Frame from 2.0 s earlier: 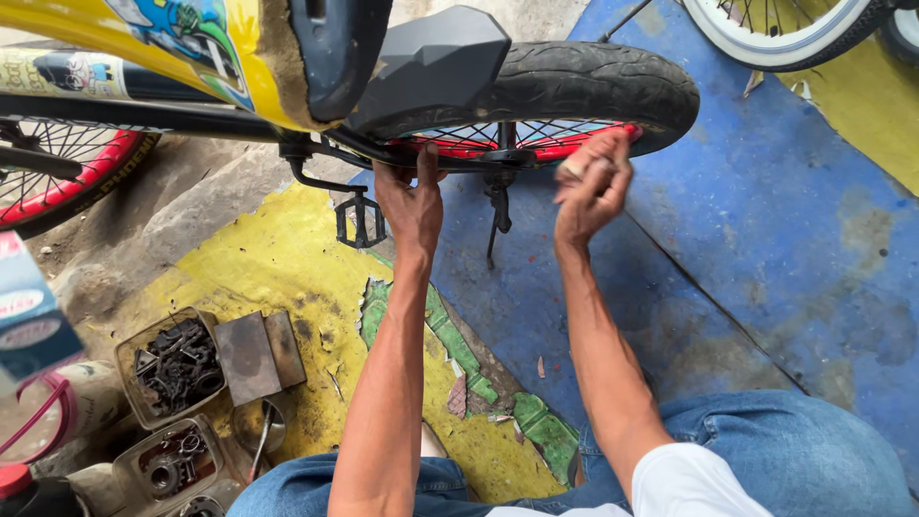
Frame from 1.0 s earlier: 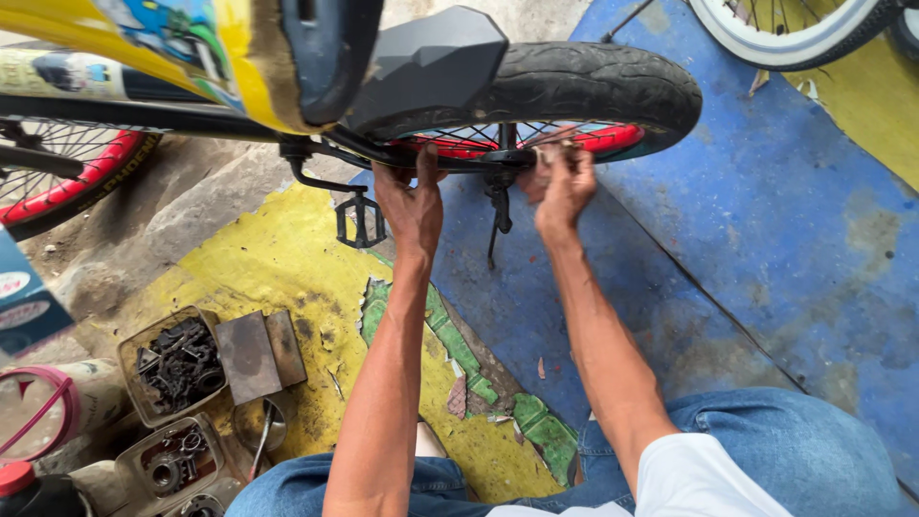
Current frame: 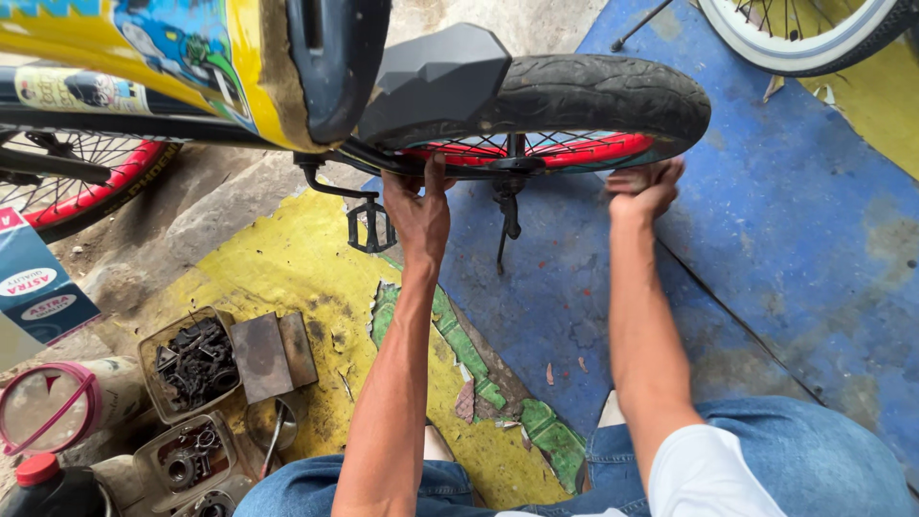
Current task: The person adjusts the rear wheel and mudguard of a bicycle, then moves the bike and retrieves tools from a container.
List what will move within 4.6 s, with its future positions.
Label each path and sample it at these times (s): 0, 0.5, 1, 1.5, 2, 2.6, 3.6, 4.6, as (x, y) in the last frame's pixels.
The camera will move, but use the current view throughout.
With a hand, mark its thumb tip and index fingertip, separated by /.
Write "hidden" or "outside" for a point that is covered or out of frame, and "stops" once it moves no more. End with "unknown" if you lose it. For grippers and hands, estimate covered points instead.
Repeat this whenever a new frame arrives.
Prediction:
black bicycle with yellow saddle and red rims: (307, 138) (328, 140) (320, 117) (310, 124) (313, 126) (312, 125) (317, 124) (325, 117)
pinkish-brown rag: (632, 180) (709, 150) (720, 32) (589, 154) (567, 188) (556, 186) (591, 168) (603, 169)
left hand: (437, 154)/(419, 146) (456, 151)/(439, 148) (455, 139)/(437, 134) (445, 143)/(428, 137) (449, 144)/(429, 134) (444, 142)/(425, 133) (449, 141)/(433, 136) (452, 136)/(431, 127)
right hand: (683, 147)/(663, 142) (765, 97)/(727, 79) (751, 63)/(727, 51) (631, 129)/(636, 119) (610, 148)/(605, 139) (570, 135)/(559, 135) (628, 116)/(623, 121) (651, 141)/(643, 136)

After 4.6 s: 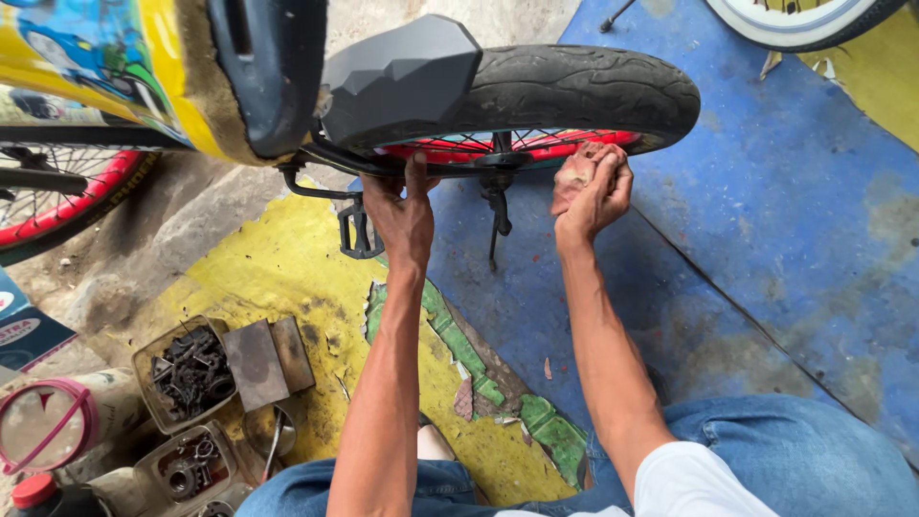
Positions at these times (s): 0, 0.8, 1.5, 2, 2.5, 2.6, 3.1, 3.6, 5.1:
black bicycle with yellow saddle and red rims: (290, 141) (280, 148) (280, 153) stops
pinkish-brown rag: (574, 174) (549, 175) (546, 184) (560, 181) (563, 172) (563, 171) (555, 178) (562, 183) (558, 193)
right hand: (619, 146)/(612, 141) (579, 143)/(576, 142) (573, 130)/(567, 134) (609, 134)/(592, 132) (610, 127)/(598, 123) (610, 127)/(601, 127) (605, 142)/(589, 132) (606, 145)/(592, 138) (604, 161)/(593, 168)

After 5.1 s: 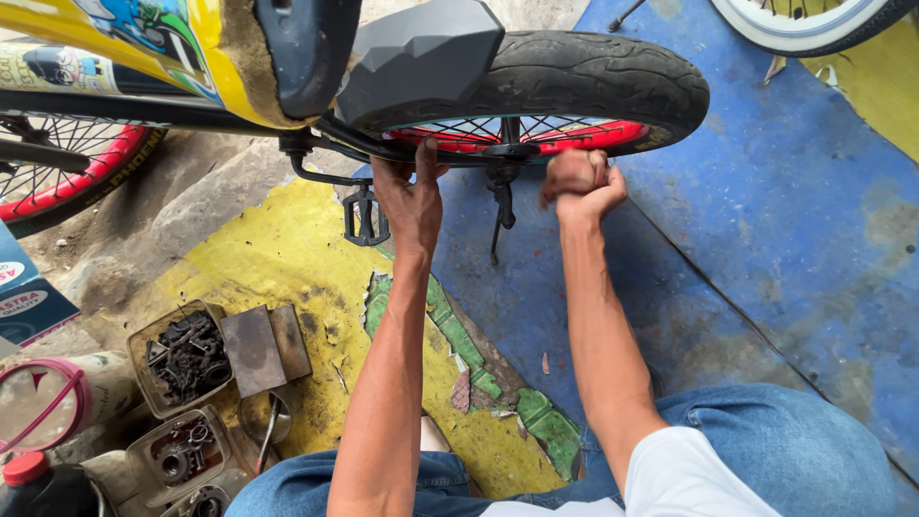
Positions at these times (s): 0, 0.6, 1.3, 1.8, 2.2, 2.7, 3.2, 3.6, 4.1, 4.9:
pinkish-brown rag: (570, 174) (543, 167) (578, 177) (680, 134) (709, 66) (728, 90) (555, 150) (582, 156) (572, 166) (540, 158)
right hand: (618, 143)/(607, 149) (571, 137)/(574, 130) (608, 142)/(592, 137) (737, 82)/(708, 44) (750, 53)/(710, 62) (745, 110)/(747, 70) (572, 130)/(580, 126) (615, 140)/(615, 139) (605, 142)/(603, 130) (555, 136)/(558, 125)

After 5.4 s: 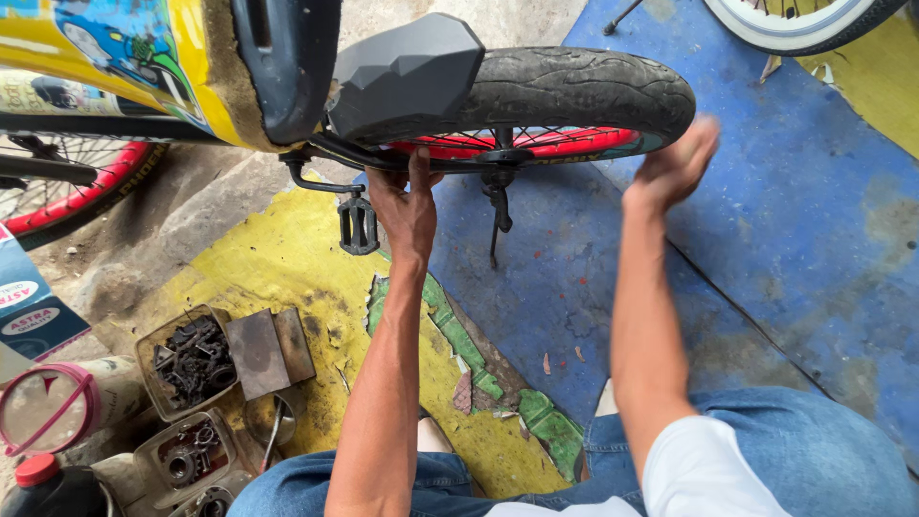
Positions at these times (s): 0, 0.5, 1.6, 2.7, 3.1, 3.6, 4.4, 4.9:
black bicycle with yellow saddle and red rims: (293, 134) (290, 132) (286, 131) (281, 129) (276, 131) (266, 128) (273, 111) (273, 111)
pinkish-brown rag: (672, 158) (664, 29) (551, 170) (521, 171) (518, 179) (514, 176) (430, 151) (362, 151)
left hand: (420, 151)/(402, 140) (421, 147)/(402, 137) (417, 147)/(398, 136) (414, 144)/(393, 131) (413, 146)/(394, 135) (410, 148)/(397, 141) (408, 169)/(419, 178) (338, 169)/(350, 167)
right hand: (711, 123)/(693, 110) (710, 32)/(685, 35) (594, 140)/(580, 135) (536, 130)/(523, 129) (531, 152)/(520, 148) (504, 172)/(515, 181) (432, 171)/(433, 154) (373, 181)/(363, 156)

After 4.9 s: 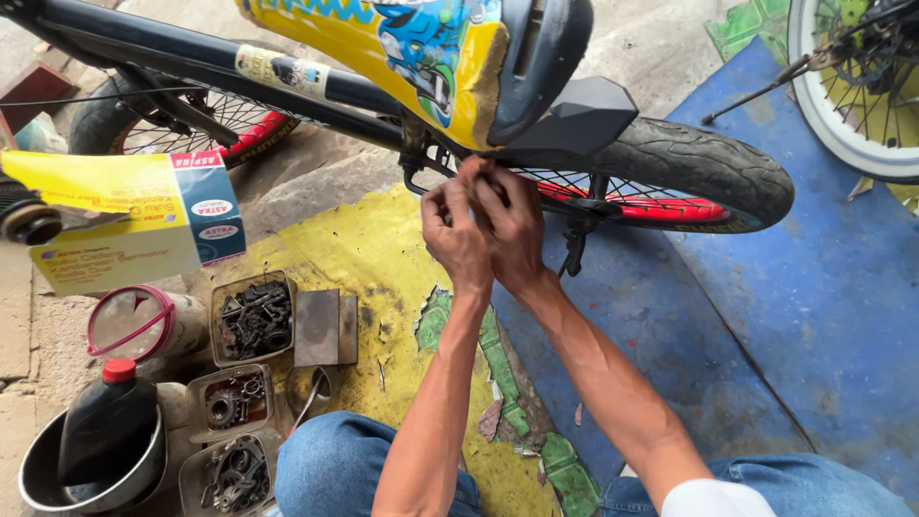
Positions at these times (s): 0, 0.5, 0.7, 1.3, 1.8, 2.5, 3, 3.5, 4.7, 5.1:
black bicycle with yellow saddle and red rims: (416, 126) (416, 126) (416, 126) (416, 126) outside outside outside outside outside outside
pinkish-brown rag: (475, 175) (472, 160) (438, 133) (375, 109) outside outside outside outside hidden hidden
left hand: (449, 185)/(456, 186) (438, 169)/(452, 162) (411, 168)/(417, 153) (354, 128)/(354, 110) outside outside outside outside unknown
right hand: (475, 204)/(476, 179) (482, 180)/(486, 155) (425, 152)/(436, 124) (396, 132)/(379, 91) outside outside outside outside unknown

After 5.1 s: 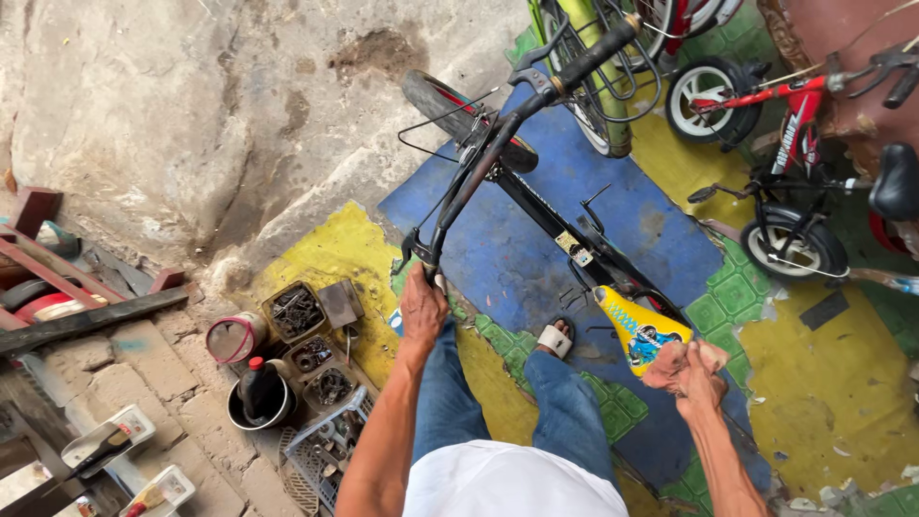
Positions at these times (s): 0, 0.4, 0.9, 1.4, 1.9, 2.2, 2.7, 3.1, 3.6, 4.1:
black bicycle with yellow saddle and red rims: (583, 258) (500, 220) (449, 131) (385, 13) outside outside outside outside outside outside
pinkish-brown rag: (675, 365) (592, 333) (516, 242) (443, 131) (405, 39) outside outside outside outside (485, 14)
left hand: (434, 278)/(421, 259) (300, 201)/(300, 179) (256, 106)/(251, 74) outside outside outside outside outside outside outside
right hand: (692, 335)/(697, 334) (607, 303)/(617, 301) (532, 210)/(532, 216) (461, 92)/(461, 110) (425, 6)/(424, 22) outside outside outside outside outside/(523, 1)

